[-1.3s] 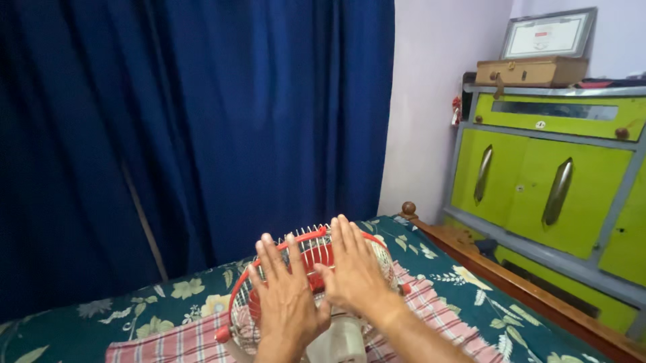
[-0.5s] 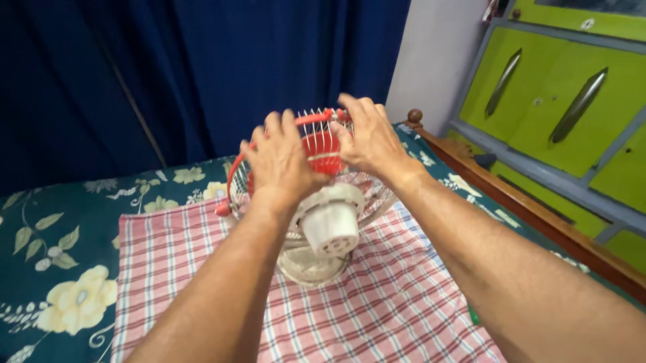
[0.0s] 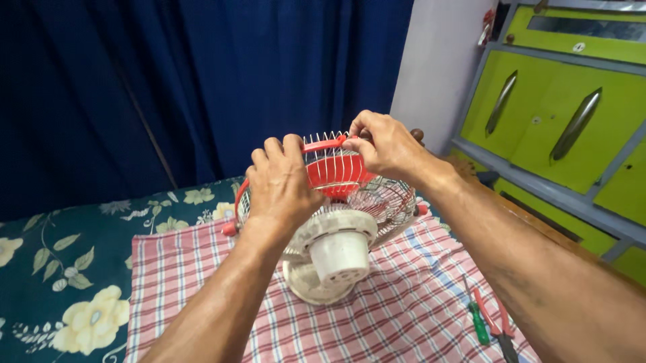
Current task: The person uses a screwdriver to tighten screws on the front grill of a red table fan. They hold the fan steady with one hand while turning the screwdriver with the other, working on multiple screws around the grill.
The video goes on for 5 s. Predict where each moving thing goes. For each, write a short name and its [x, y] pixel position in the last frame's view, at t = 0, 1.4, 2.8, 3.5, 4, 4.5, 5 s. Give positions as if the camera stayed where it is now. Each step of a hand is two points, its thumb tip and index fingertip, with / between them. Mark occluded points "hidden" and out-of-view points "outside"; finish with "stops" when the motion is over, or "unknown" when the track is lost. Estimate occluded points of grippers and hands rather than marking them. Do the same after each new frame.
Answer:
red and white table fan: [328, 214] [322, 247] [322, 247] [322, 247] [322, 247] [337, 229] [324, 215]
green-handled screwdriver: [475, 311] hidden [411, 252] [445, 205] [426, 246] [416, 269] [405, 296]
left hand: [318, 195]/[295, 147] [394, 235]/[395, 161] [402, 305]/[398, 246] [432, 229]/[428, 174] [391, 282]/[374, 215] [360, 299]/[369, 223] [346, 272]/[363, 217]
right hand: [347, 141]/[355, 137] [394, 190]/[403, 160] [412, 274]/[408, 262] [452, 213]/[444, 204] [442, 242]/[427, 241] [440, 272]/[432, 268] [427, 305]/[423, 301]

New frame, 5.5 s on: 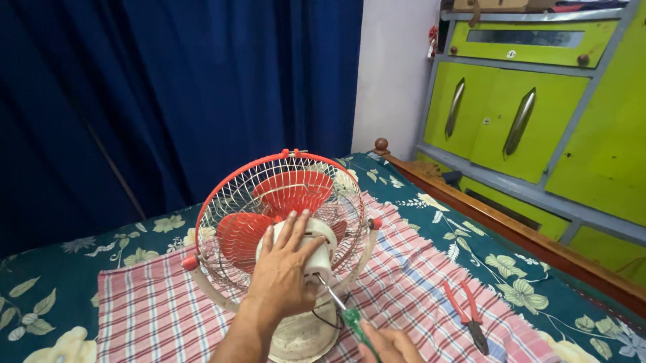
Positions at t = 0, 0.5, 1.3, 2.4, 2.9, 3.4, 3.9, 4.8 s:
red and white table fan: [289, 232] [289, 236] [297, 255] stops
green-handled screwdriver: [349, 315] [341, 329] outside outside outside outside outside outside
left hand: [310, 289]/[322, 235] [331, 278]/[305, 224] [348, 330]/[312, 257] [338, 319]/[305, 271] [321, 342]/[304, 271] [318, 344]/[305, 270] [326, 335]/[304, 269] [344, 313]/[302, 270]
right hand: [362, 340]/[365, 321] [349, 344]/[346, 323] [348, 347]/[344, 335] outside outside outside outside outside

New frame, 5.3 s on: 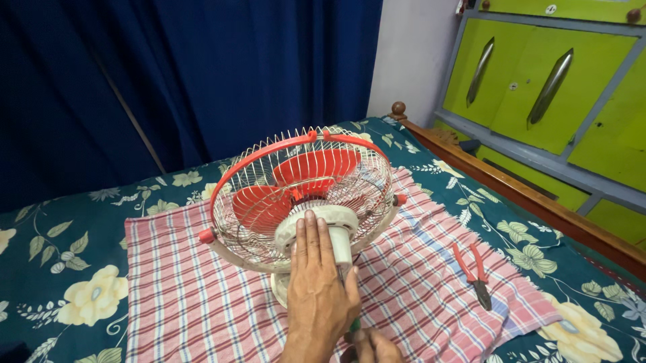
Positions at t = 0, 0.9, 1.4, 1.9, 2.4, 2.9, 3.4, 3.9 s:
red and white table fan: [308, 209] [309, 211] [308, 209] [309, 210] [308, 209] [304, 193] [297, 175] [297, 174]
green-handled screwdriver: [355, 325] [357, 328] [356, 325] [357, 326] [355, 323] [350, 272] [342, 233] [341, 232]
left hand: [351, 271]/[315, 221] [364, 280]/[317, 223] [358, 282]/[317, 219] [356, 284]/[321, 220] [354, 281]/[319, 217] [346, 236]/[308, 184] [332, 196]/[298, 151] [330, 194]/[297, 150]
right hand: [358, 334]/[352, 338] [357, 339]/[357, 338] [359, 336]/[358, 342] [356, 337]/[355, 336] [357, 333]/[352, 335] [350, 282]/[347, 284] [339, 251]/[347, 224] [338, 246]/[348, 222]

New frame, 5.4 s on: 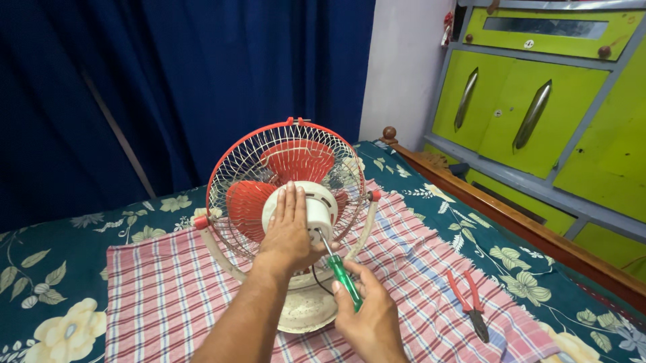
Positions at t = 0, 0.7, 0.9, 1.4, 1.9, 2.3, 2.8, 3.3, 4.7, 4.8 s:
left hand: [339, 248]/[295, 187] [337, 246]/[296, 187] [336, 246]/[295, 188] [333, 245]/[297, 188] [335, 246]/[296, 189] [334, 244]/[297, 188] [335, 243]/[296, 190] [333, 241]/[296, 189] [321, 241]/[294, 189] [321, 239]/[296, 188]
right hand: [335, 286]/[348, 260] [340, 285]/[349, 265] [337, 290]/[353, 262] [343, 284]/[347, 266] [343, 285]/[345, 266] [341, 286]/[347, 258] [335, 285]/[344, 249] [330, 275]/[337, 246] [320, 262]/[325, 228] [321, 260]/[323, 230]

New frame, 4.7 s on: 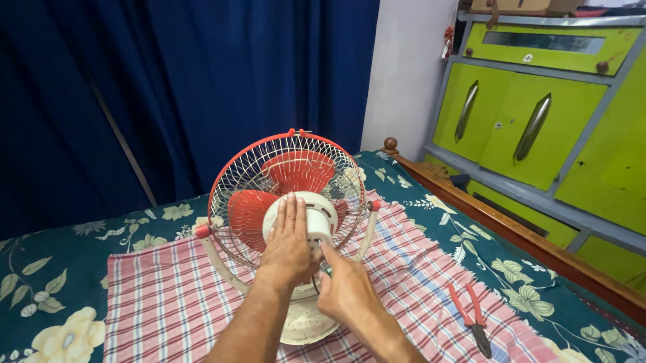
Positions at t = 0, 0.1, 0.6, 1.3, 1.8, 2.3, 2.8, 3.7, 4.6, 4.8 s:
right hand: [322, 272]/[327, 238] [323, 270]/[324, 239] [326, 272]/[332, 257] [323, 272]/[323, 249] [328, 272]/[326, 250] [320, 284]/[331, 243] [323, 281]/[324, 255] [328, 274]/[326, 256] [326, 287]/[332, 254] [323, 289]/[331, 257]

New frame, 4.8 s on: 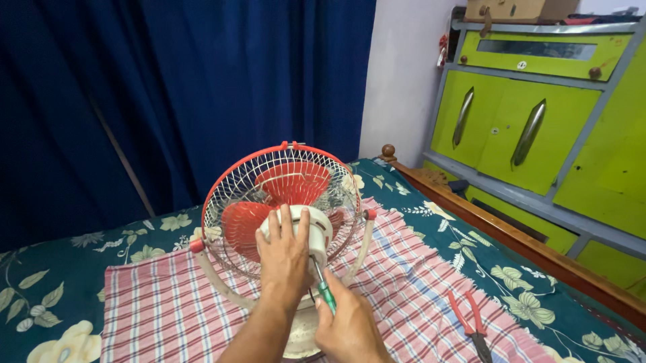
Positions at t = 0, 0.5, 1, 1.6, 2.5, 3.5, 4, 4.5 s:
green-handled screwdriver: [324, 287] [324, 300] [328, 282] [337, 260] [331, 260] [329, 260] [324, 261] [323, 265]
left hand: [313, 269]/[301, 210] [307, 281]/[312, 221] [313, 285]/[303, 209] [312, 283]/[305, 217] [314, 283]/[306, 221] [317, 280]/[307, 217] stops
right hand: [319, 302]/[327, 269] [323, 316]/[329, 280] [330, 301]/[335, 265] [338, 280]/[343, 261] [328, 274]/[337, 252] [330, 286]/[334, 260] [318, 286]/[328, 263] [327, 306]/[321, 279]

